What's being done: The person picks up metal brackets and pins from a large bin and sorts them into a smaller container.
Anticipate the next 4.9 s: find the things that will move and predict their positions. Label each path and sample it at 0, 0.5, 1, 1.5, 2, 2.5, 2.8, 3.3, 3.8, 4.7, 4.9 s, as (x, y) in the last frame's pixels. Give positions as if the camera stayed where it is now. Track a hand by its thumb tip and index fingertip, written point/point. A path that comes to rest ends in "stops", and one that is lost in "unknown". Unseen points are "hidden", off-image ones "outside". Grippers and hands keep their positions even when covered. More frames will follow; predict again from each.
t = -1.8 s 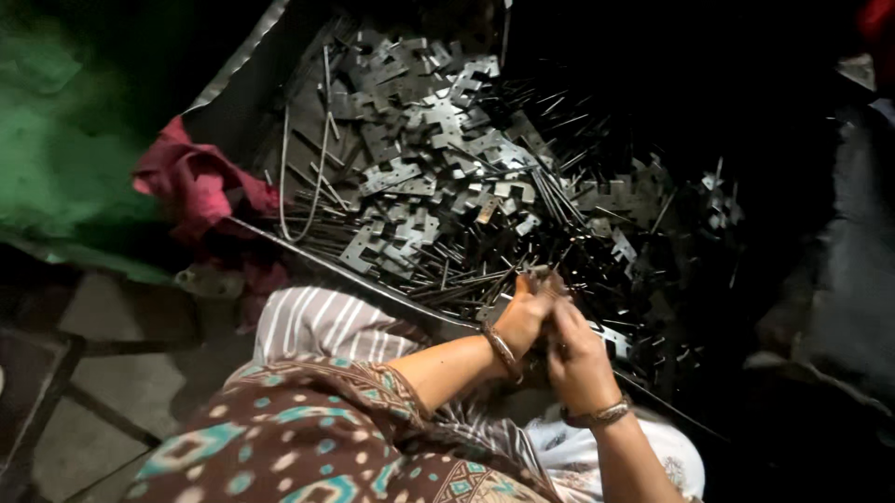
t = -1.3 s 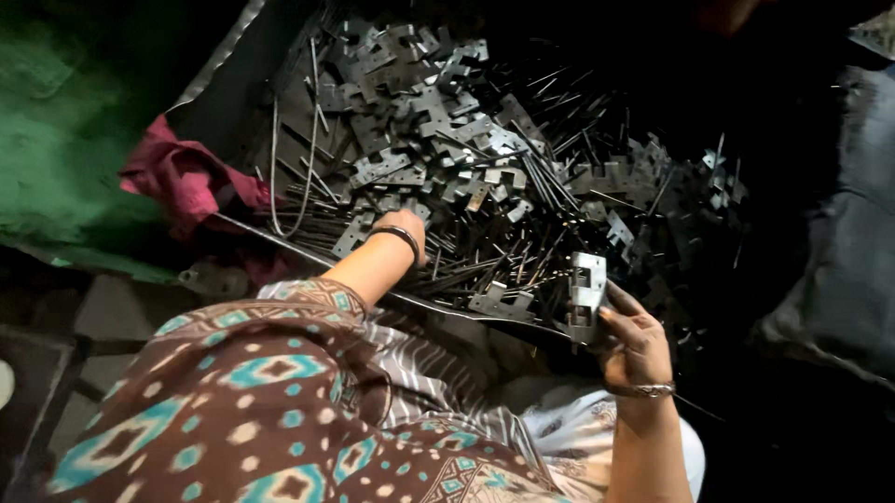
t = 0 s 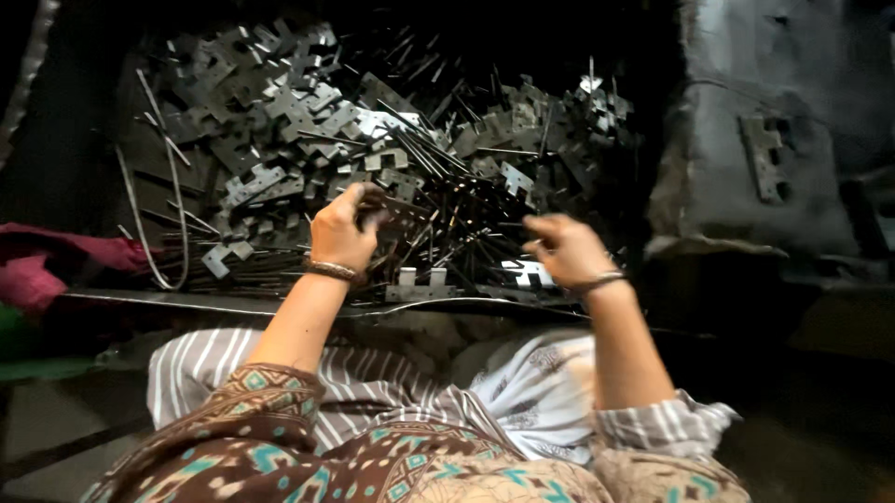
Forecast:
steel hinge bracket: (526, 274) (533, 267) (539, 260) (501, 262) (489, 263) (489, 260) (491, 259) (522, 212) (537, 228) hidden hidden
bunch of notched metal plates: (380, 207) (369, 206) (256, 207) (290, 173) (374, 162) (416, 206) (426, 207) (423, 237) (395, 228) (346, 210) (422, 204)
left hand: (377, 216)/(373, 192) (377, 205)/(376, 194) (270, 193)/(262, 187) (289, 212)/(282, 193) (389, 179)/(384, 146) (412, 211)/(413, 207) (414, 209)/(419, 199) (402, 197)/(423, 192) (443, 229)/(430, 201) (344, 169)/(361, 160) (429, 209)/(420, 205)
right hand: (533, 246)/(535, 224) (525, 283)/(533, 261) (548, 262)/(536, 231) (511, 270)/(516, 239) (494, 273)/(489, 256) (493, 273)/(491, 250) (496, 270)/(493, 247) (522, 239)/(534, 208) (553, 230)/(556, 202) (562, 294)/(571, 266) (571, 283)/(568, 257)

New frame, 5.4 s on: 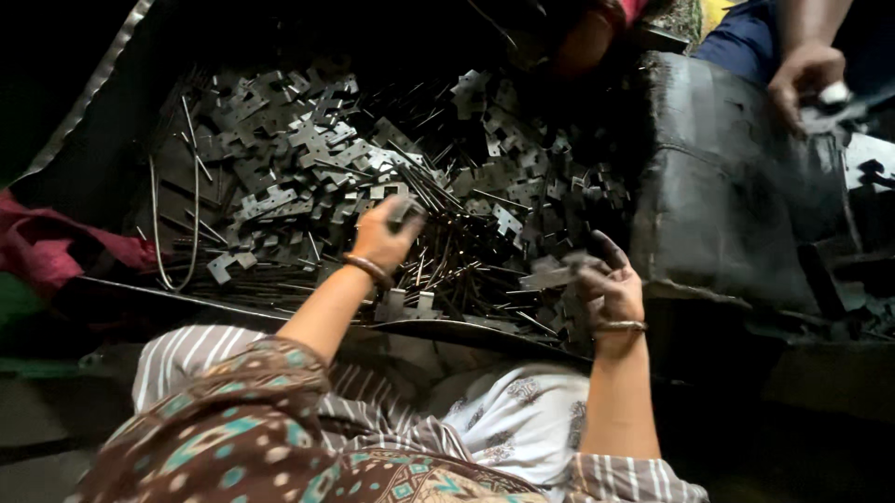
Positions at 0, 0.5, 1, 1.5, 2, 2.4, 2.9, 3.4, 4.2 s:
steel hinge bracket: (557, 272) (472, 283) (708, 211) (736, 227) (736, 227) hidden hidden hidden hidden
steel hinge bracket: hidden hidden hidden hidden hidden (523, 251) (559, 261) (545, 267) (505, 261)
bunch of notched metal plates: hidden hidden hidden (349, 197) (431, 228) (414, 222) (463, 250) (413, 238) hidden
left hand: (417, 211)/(415, 210) (446, 244)/(482, 254) (374, 285)/(361, 262) (363, 196)/(362, 189) (427, 241)/(428, 222) (405, 226)/(405, 220) (456, 266)/(446, 241) (431, 251)/(429, 255) (495, 269)/(499, 252)
right hand: (572, 277)/(586, 236) (495, 294)/(497, 245) (684, 230)/(697, 202) (545, 239)/(540, 208) (530, 246)/(532, 204) (532, 272)/(524, 256) (567, 261)/(580, 246) (542, 280)/(541, 256) (514, 302)/(508, 263)

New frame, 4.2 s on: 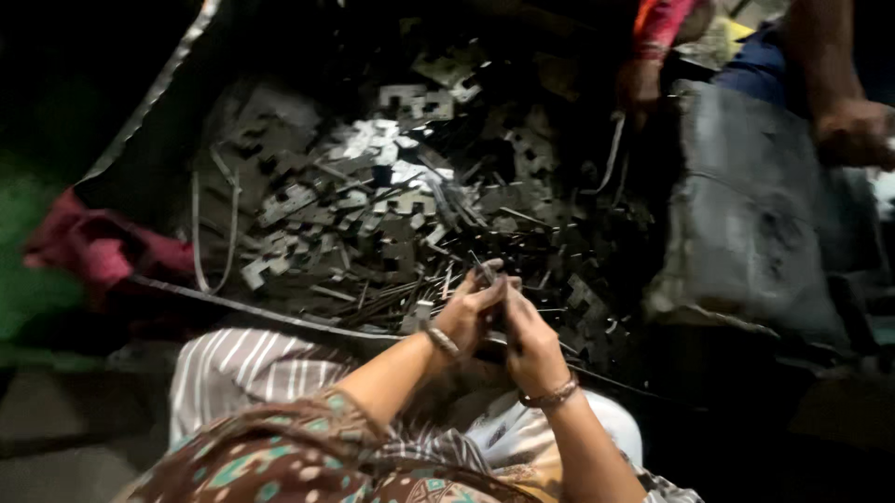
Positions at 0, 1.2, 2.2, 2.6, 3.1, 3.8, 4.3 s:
steel hinge bracket: (495, 296) (737, 216) stops
steel hinge bracket: hidden hidden (569, 301) (481, 306) (523, 301) (570, 298) (744, 214)
bunch of notched metal plates: hidden (395, 248) (401, 285) (414, 275) (431, 262) hidden hidden
left hand: (498, 288)/(503, 271) (397, 234)/(401, 199) (411, 262)/(418, 253) (476, 273)/(501, 295) (453, 282)/(441, 246) (418, 254)/(408, 223) (397, 258)/(392, 243)
right hand: (517, 323)/(511, 284) (558, 307)/(577, 289) (573, 318)/(579, 294) (495, 344)/(481, 305) (546, 307)/(533, 286) (575, 297)/(568, 279) (712, 230)/(736, 199)

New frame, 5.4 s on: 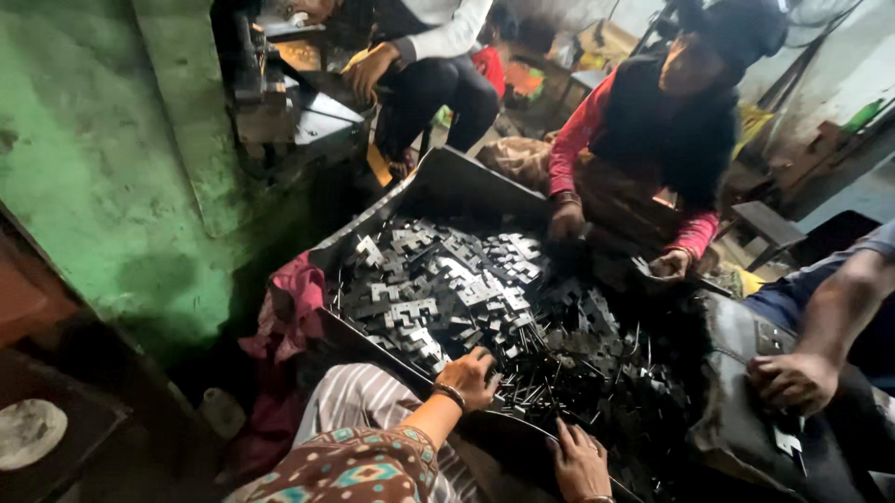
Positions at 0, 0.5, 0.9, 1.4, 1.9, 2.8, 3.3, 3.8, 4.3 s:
left hand: (497, 379)/(491, 364) (494, 389)/(490, 365) (494, 389)/(480, 376) (488, 388)/(485, 361) (536, 445)/(550, 420) outside (521, 479)/(533, 441) (472, 345)/(470, 312) (461, 371)/(468, 328)
right hand: (553, 439)/(562, 416) (570, 447)/(578, 404) (571, 440)/(575, 408) (575, 442)/(592, 403) (573, 442)/(591, 401) (577, 442)/(583, 425) (577, 434)/(586, 426) (599, 415)/(599, 438) (607, 446)/(612, 463)

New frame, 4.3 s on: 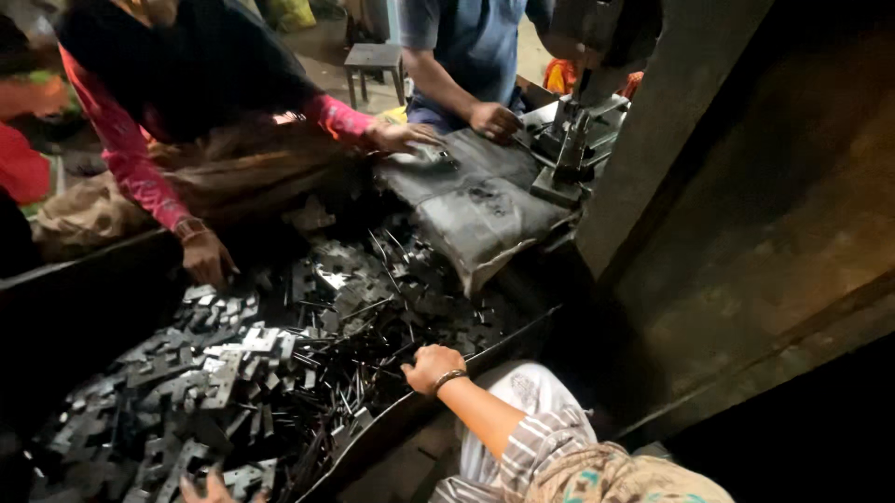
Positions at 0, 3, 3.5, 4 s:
right hand: (403, 370)/(422, 368) (387, 404)/(411, 414) (408, 401)/(422, 393) (434, 438)/(400, 399)

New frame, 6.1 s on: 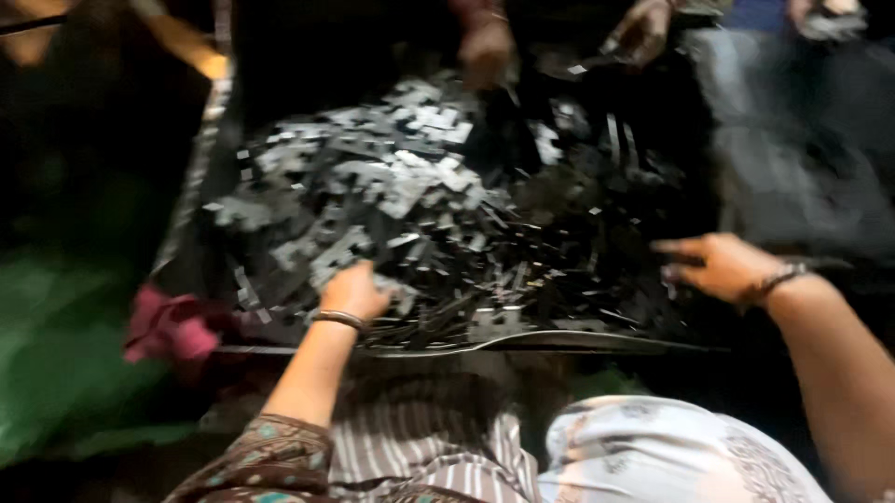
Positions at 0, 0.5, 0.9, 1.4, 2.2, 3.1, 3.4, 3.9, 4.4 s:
steel hinge bracket: hidden (479, 360) (479, 360) (518, 325) (576, 273) (869, 150) (829, 210) stops
notched metal plate: hidden (355, 263) (360, 276) (344, 288) (430, 288) hidden hidden hidden hidden
notched metal plate: hidden hidden hidden hidden hidden hidden (445, 202) (459, 248) (515, 286)
left hand: (393, 292)/(367, 274) (372, 280)/(337, 254) (369, 292)/(357, 268) (360, 306)/(354, 263) (453, 293)/(458, 289) (440, 200)/(421, 169) (430, 209)/(441, 176) (488, 256)/(485, 243) (510, 300)/(512, 286)
right hand: (669, 273)/(656, 247) (597, 315)/(580, 294) (507, 354)/(464, 335) (485, 378)/(459, 365) (585, 287)/(564, 267) (861, 181)/(887, 131) (730, 232)/(733, 201) (624, 312)/(615, 278) (619, 304)/(607, 290)

